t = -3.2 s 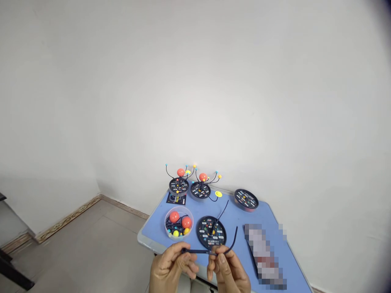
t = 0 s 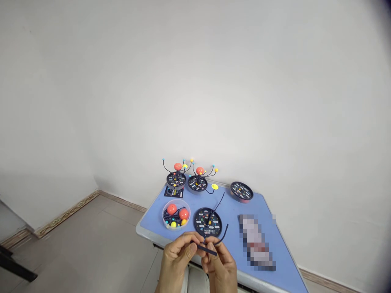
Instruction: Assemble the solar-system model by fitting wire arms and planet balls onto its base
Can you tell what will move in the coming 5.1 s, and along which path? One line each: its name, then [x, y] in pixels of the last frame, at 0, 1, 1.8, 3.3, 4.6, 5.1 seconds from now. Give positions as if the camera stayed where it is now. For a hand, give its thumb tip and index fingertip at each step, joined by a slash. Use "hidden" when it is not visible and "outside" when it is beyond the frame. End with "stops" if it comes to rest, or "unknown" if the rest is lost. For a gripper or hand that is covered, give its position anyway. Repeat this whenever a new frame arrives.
long curved black wire arm: [221, 239] [238, 250] [238, 248] [224, 240] hidden hidden
straight black connector rod: [205, 249] [200, 243] [200, 245] [197, 241] [206, 253] [211, 274]
left hand: [195, 242]/[200, 245] [189, 240]/[193, 240] [190, 242]/[194, 242] [188, 241]/[190, 239] [201, 242]/[202, 250] [206, 255]/[206, 264]
right hand: [211, 242]/[206, 240] [231, 245]/[224, 249] [229, 244]/[223, 247] [216, 240]/[209, 240] unknown

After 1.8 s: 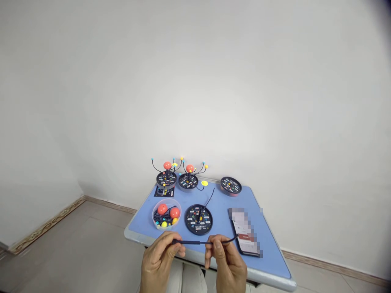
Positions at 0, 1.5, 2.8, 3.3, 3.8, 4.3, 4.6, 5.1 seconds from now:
long curved black wire arm: [225, 242] [213, 235] hidden hidden [227, 279] [233, 264] stops
straight black connector rod: [188, 243] [186, 239] [195, 250] [201, 270] [201, 255] [205, 248] stops
left hand: [178, 241]/[182, 240] [177, 240]/[179, 238] [190, 240]/[192, 247] [195, 252]/[196, 260] [197, 242]/[199, 250] [200, 240]/[203, 247] [201, 245]/[203, 240] [202, 243]/[203, 243]
right hand: [216, 238]/[211, 242] [205, 236]/[199, 237] unknown

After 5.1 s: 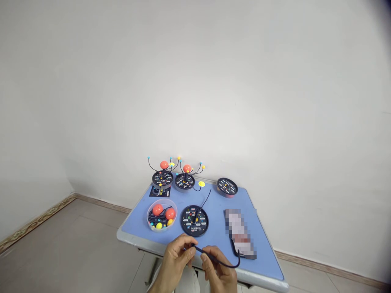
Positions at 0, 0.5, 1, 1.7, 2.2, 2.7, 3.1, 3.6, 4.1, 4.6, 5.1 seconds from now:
long curved black wire arm: [229, 265] [229, 260] [223, 235] [217, 233] [215, 236] [217, 236] [209, 238] [209, 244] [207, 240] stops
straight black connector rod: [202, 251] [202, 242] [205, 217] [203, 216] [203, 216] [203, 217] [200, 219] [199, 221] [200, 220] [202, 218] [202, 216]
left hand: [198, 246]/[198, 245] [197, 239]/[199, 237] [198, 211]/[204, 209] [196, 211]/[203, 211] [196, 211]/[202, 211] [197, 209]/[203, 211] [197, 212]/[198, 219] [196, 216]/[197, 220] [195, 214]/[199, 217] [198, 211]/[203, 211] [198, 210]/[202, 208]
right hand: [203, 253]/[202, 252] [204, 247]/[202, 244] [205, 219]/[204, 219] [205, 219]/[202, 219] [204, 220]/[201, 217] [205, 220]/[202, 219] [203, 224]/[198, 220] [201, 233]/[197, 223] [200, 233]/[198, 219] [204, 234]/[201, 217] [218, 241]/[207, 218]

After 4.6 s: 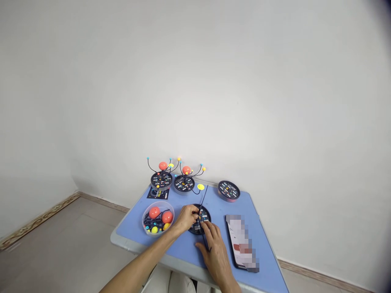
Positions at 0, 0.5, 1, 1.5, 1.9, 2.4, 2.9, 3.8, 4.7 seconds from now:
short curved black wire arm: hidden hidden hidden hidden hidden hidden [165, 213] [155, 214] [164, 212]
left hand: [197, 216]/[202, 216] [197, 214]/[201, 212] [188, 217]/[196, 214] [143, 230]/[146, 218] [146, 236]/[150, 221] [145, 234]/[150, 222] [143, 220]/[150, 214] [152, 209]/[158, 207] [139, 213]/[141, 211]
right hand: [202, 240]/[199, 222] [217, 248]/[206, 223] [231, 247]/[219, 225] [178, 227]/[171, 226] [155, 223]/[150, 224] [161, 214]/[156, 219] [166, 206]/[166, 212] [151, 213]/[151, 221] [166, 212]/[165, 220]

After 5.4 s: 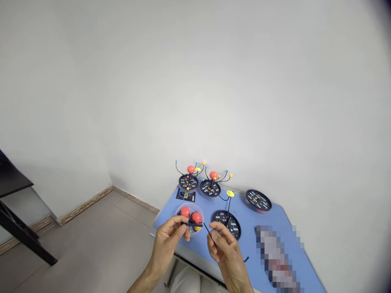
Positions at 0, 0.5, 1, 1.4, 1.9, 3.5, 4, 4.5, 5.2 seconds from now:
short curved black wire arm: [211, 235] [218, 236] [222, 229] [224, 232] [225, 237] [218, 241] [236, 245] [256, 249] [255, 209]
straight black connector rod: [193, 224] [196, 230] [197, 233] [200, 237] [201, 239] [202, 245] [208, 249] [232, 245] [241, 210]
left hand: [187, 223]/[188, 222] [189, 233]/[189, 229] [190, 235]/[190, 234] [193, 240]/[196, 239] [192, 240]/[195, 239] [193, 243]/[196, 248] [196, 246]/[200, 241] [221, 241]/[223, 239] [234, 211]/[236, 211]
right hand: [214, 230]/[210, 226] [218, 229]/[213, 232] [220, 228]/[216, 232] [220, 233]/[218, 235] [219, 238]/[217, 236] [214, 238]/[211, 252] unknown

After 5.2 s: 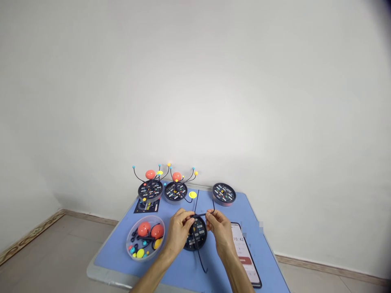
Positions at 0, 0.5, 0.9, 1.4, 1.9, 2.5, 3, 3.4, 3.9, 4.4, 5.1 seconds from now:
short curved black wire arm: [213, 210] [214, 213] [214, 213] [213, 213] [209, 219] stops
straight black connector rod: [200, 215] [201, 216] [199, 217] [199, 216] [198, 226] stops
straight black connector rod: hidden hidden hidden hidden hidden hidden hidden hidden hidden [137, 227] [127, 234]
left hand: [194, 216]/[198, 215] [194, 218]/[198, 218] [193, 219]/[199, 218] [193, 219]/[198, 218] [189, 227]/[192, 232] [189, 227]/[195, 228] [182, 238]/[188, 231] [144, 236]/[152, 240] [140, 242]/[148, 241] [134, 233]/[136, 235] [119, 237]/[130, 234]
right hand: [206, 211]/[207, 213] [206, 211]/[207, 216] [204, 211]/[206, 216] [202, 212]/[205, 214] [199, 218]/[204, 216] [205, 222]/[215, 216] [207, 224]/[216, 217] [212, 224]/[217, 215] [197, 252]/[198, 240] [160, 239]/[155, 246] [154, 226]/[149, 231]

